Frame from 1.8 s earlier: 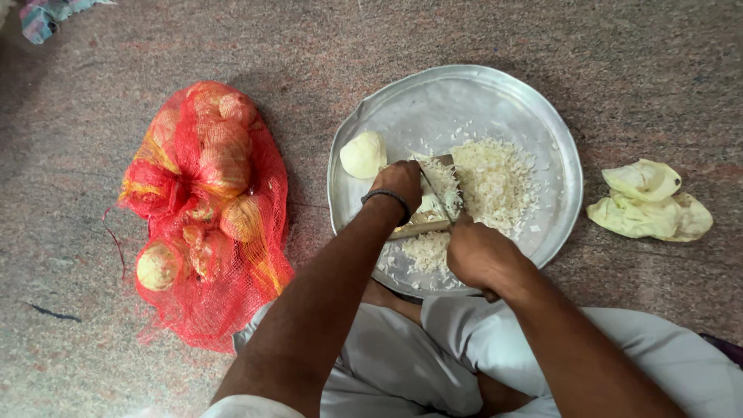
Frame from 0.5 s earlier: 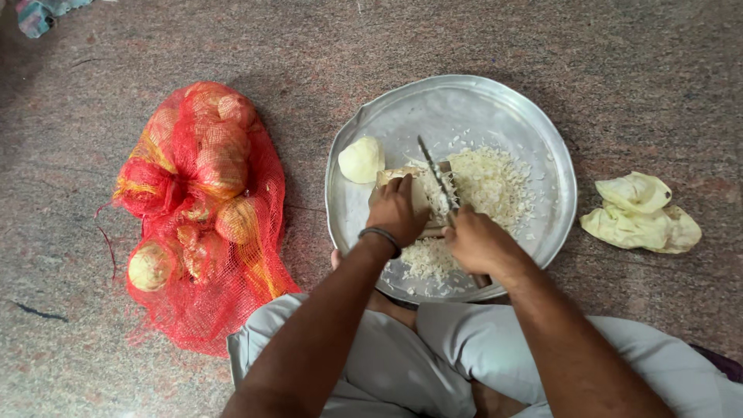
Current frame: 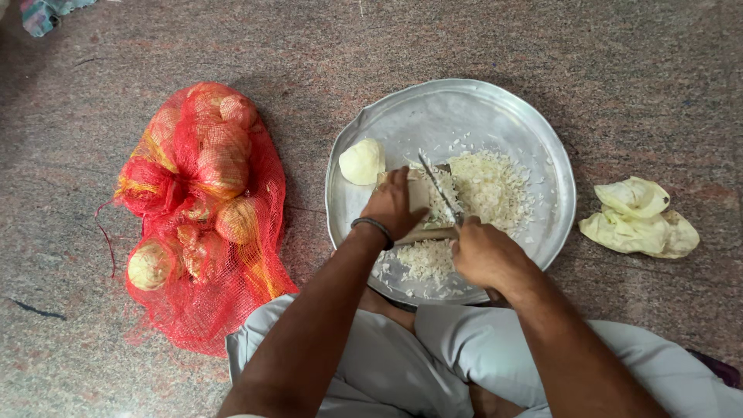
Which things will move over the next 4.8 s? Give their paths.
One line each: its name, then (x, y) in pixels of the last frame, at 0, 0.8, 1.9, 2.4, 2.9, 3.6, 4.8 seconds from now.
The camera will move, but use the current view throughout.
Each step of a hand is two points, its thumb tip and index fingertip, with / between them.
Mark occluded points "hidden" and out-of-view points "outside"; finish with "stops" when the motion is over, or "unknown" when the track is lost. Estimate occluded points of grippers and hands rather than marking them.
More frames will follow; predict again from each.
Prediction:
kitchen knife: (445, 195) (438, 209) (435, 209) (437, 210) (437, 208) (453, 223) (434, 197)
left hand: (424, 215)/(405, 172) (411, 199)/(408, 184) (417, 201)/(409, 187) (419, 202)/(408, 187) (422, 206)/(411, 188) stops
right hand: (459, 246)/(472, 240) (459, 241)/(469, 226) (460, 253)/(470, 222) (456, 253)/(468, 223) (449, 244)/(468, 224) stops

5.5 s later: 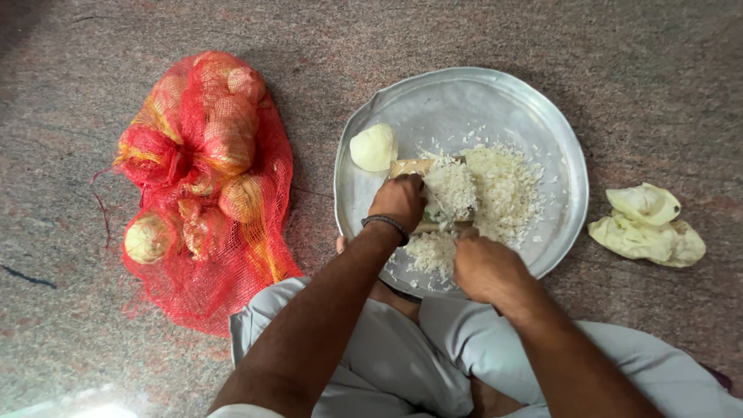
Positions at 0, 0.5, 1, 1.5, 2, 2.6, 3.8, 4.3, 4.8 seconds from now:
kitchen knife: (450, 226) (449, 193) (449, 220) (444, 219) (446, 214) (435, 216) (431, 222) (445, 217) (437, 224)
left hand: (424, 200)/(416, 192) (435, 217)/(418, 187) (424, 205)/(415, 189) (424, 204)/(414, 189) (422, 203)/(414, 190) (417, 199)/(411, 191) (412, 195)/(408, 193) stops
right hand: (463, 254)/(474, 247) (461, 241)/(477, 233) (462, 268)/(468, 252) (464, 264)/(471, 249) (463, 259)/(477, 244) (456, 259)/(464, 240) (430, 253)/(447, 245) (463, 260)/(477, 252) (445, 261)/(460, 259)

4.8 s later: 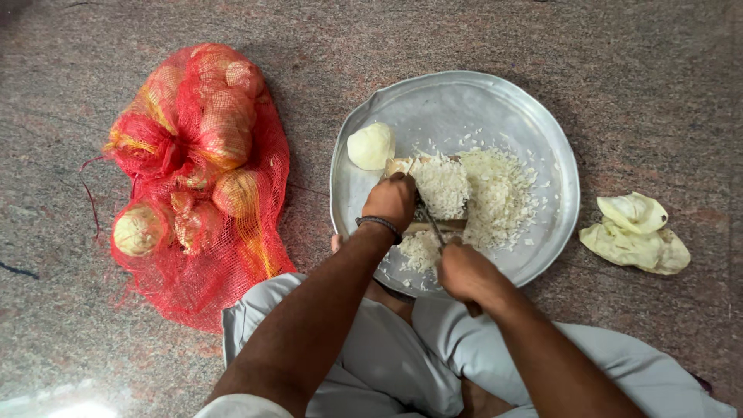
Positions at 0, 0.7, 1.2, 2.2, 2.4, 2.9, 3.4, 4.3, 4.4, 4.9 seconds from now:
kitchen knife: (433, 225) (456, 195) (454, 197) (437, 219) (431, 223) (433, 203) (492, 201) (465, 209) (463, 211) (459, 194)
bunch of sliced cabbage: (439, 186) (437, 186) (438, 188) (437, 185) (439, 188) (436, 188) (499, 188) stops
left hand: (407, 194)/(407, 192) (397, 184)/(409, 149) (397, 196)/(410, 161) (410, 196)/(408, 195) (409, 197)/(407, 195) (392, 191)/(393, 188) (385, 185)/(378, 178) (394, 200)/(391, 192) (382, 187)/(374, 173) (371, 153)/(338, 138)
right hand: (440, 262)/(455, 260) (464, 240)/(475, 249) (464, 241)/(480, 247) (450, 260)/(463, 254) (443, 265)/(452, 259) (445, 252)/(454, 241) (489, 239)/(498, 249) (465, 239)/(461, 251) (461, 243)/(463, 260) (464, 235)/(473, 246)

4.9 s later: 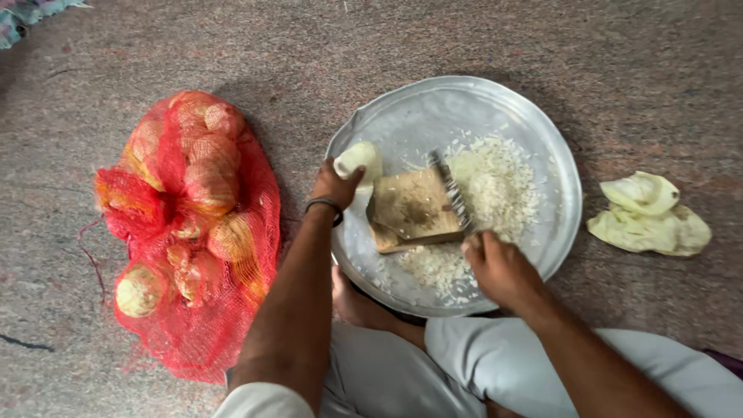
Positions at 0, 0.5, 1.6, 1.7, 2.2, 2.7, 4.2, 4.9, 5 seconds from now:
kitchen knife: (456, 202) (461, 215) (444, 199) (442, 198) (444, 230) (430, 219) (479, 194) (454, 204) (452, 215)
large cabbage chunk: (359, 164) (371, 157) (425, 200) (424, 201) (418, 197) (369, 159) (382, 169) stops
left hand: (362, 170)/(328, 158) (382, 183)/(343, 154) (425, 226)/(402, 173) (426, 226)/(400, 174) (423, 223)/(394, 171) (379, 184)/(345, 147) (345, 204)/(320, 198) (428, 209)/(419, 175) (428, 210)/(420, 177)
right hand: (467, 245)/(478, 253) (470, 249)/(472, 270) (441, 243)/(455, 238) (444, 243)/(456, 240) (444, 269)/(456, 271) (437, 258)/(452, 251) (483, 235)/(498, 237) (455, 248)/(461, 257) (447, 252)/(450, 262)

